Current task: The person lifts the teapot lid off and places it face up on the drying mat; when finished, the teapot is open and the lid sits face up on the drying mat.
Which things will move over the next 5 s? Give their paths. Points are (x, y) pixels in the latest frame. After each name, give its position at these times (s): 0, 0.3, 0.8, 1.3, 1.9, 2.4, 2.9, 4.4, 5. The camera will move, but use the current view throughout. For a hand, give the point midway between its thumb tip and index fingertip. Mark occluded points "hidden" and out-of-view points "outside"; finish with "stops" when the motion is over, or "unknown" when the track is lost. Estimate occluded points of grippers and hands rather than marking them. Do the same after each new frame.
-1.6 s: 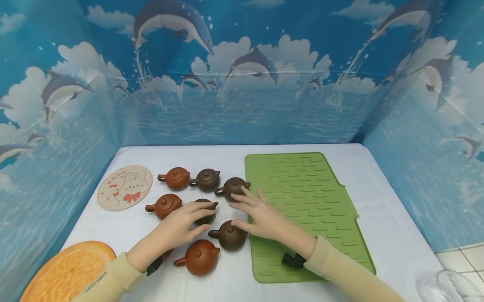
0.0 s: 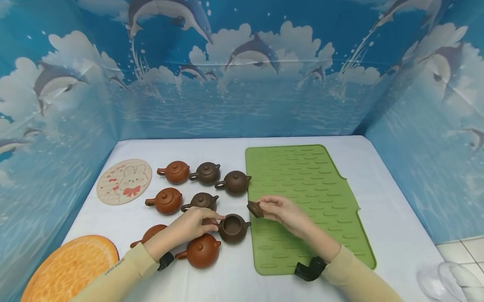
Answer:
dark brown teapot lid: (255, 209) (276, 214) (276, 226) stops
dark brown teapot lid: (236, 178) (236, 178) (236, 178) (236, 178) (236, 178) (236, 178) (235, 178) (305, 206) (315, 221)
left hand: (229, 224) (229, 224) (228, 224) (229, 224) (228, 187) (231, 177) stops
right hand: (264, 205) (283, 208) (283, 221) (282, 222) (268, 182) (243, 171) (241, 176) (312, 202) (323, 215)

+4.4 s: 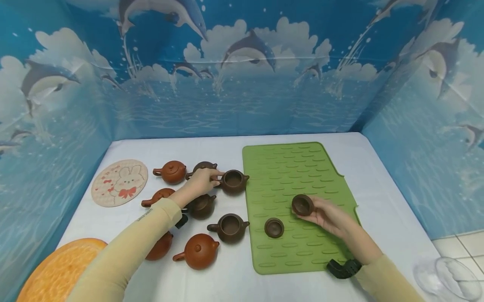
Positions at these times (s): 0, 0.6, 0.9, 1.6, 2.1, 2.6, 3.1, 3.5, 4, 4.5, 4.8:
dark brown teapot lid: (302, 205) (313, 220) (315, 228) stops
small dark brown teapot lid: (204, 166) (204, 166) (204, 166) (204, 166) (204, 166) (204, 166) (204, 166) (203, 169) (203, 169) (204, 167) (218, 163)
left hand: (230, 178) (230, 178) (230, 178) (229, 176) (216, 177) (201, 189) (194, 172) (202, 169) stops
right hand: (310, 201) (321, 214) (321, 221) (320, 218) (298, 196) (236, 186) (211, 175) (209, 166) (208, 167) (209, 167) (226, 163)

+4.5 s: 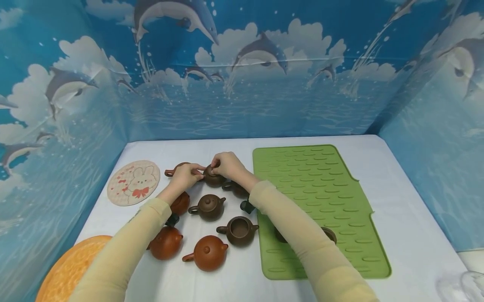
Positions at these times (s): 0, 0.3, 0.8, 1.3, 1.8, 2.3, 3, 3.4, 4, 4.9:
small dark brown teapot lid: (214, 169) (228, 166) (303, 185) (347, 210) (353, 233) (355, 237) stops
left hand: (211, 172) (211, 172) (212, 172) (211, 172) (211, 172) (211, 171) (215, 179) (204, 194) (206, 203) (205, 205)
right hand: (219, 169) (236, 165) (311, 182) (356, 205) (364, 227) (362, 227) (305, 192) (248, 184) (213, 197) (217, 193)

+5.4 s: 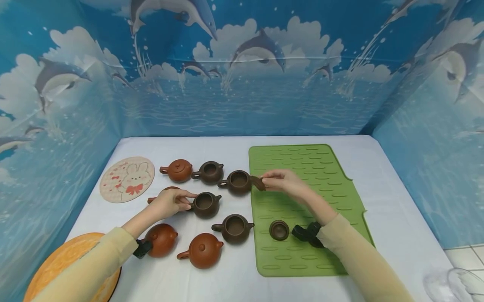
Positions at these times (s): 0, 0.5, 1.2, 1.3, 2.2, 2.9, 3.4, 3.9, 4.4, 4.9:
dark brown teapot lid: (258, 183) (277, 186) (277, 195) stops
left hand: (201, 202) (201, 202) (201, 202) (201, 202) (201, 202) (198, 216) (200, 245) (197, 251) stops
right hand: (268, 180) (285, 184) (284, 190) (284, 191) (285, 188) (239, 192) (210, 229) (205, 246) stops

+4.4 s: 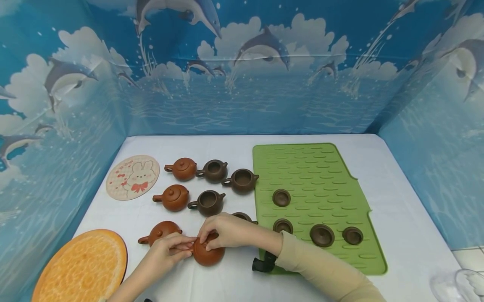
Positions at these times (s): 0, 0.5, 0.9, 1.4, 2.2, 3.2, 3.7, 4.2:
red-brown teapot lid: (207, 242) (208, 241) (221, 230) (293, 184) (316, 192) (313, 195) stops
left hand: (202, 247) (202, 248) (201, 248) (201, 249) (201, 248) (203, 246) (202, 247) (186, 215)
right hand: (211, 247) (211, 245) (228, 223) (300, 179) (324, 185) (321, 189) (322, 182) (288, 163)

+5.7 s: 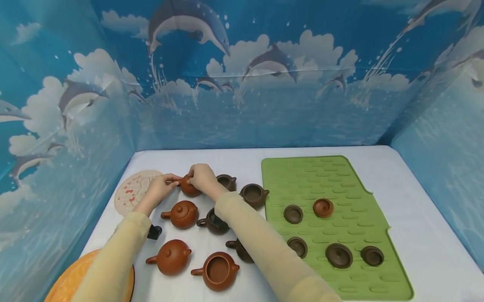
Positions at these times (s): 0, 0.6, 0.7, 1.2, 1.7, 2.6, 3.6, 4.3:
small red-brown teapot lid: (188, 180) (190, 173) (194, 171) (282, 171) (349, 194) (350, 207) hidden (349, 206)
left hand: (187, 182) (187, 182) (187, 182) (187, 183) (187, 183) (188, 182) (177, 199) (179, 208)
right hand: (196, 180) (197, 171) (203, 167) (290, 167) (354, 188) (359, 201) (300, 179) (203, 198)

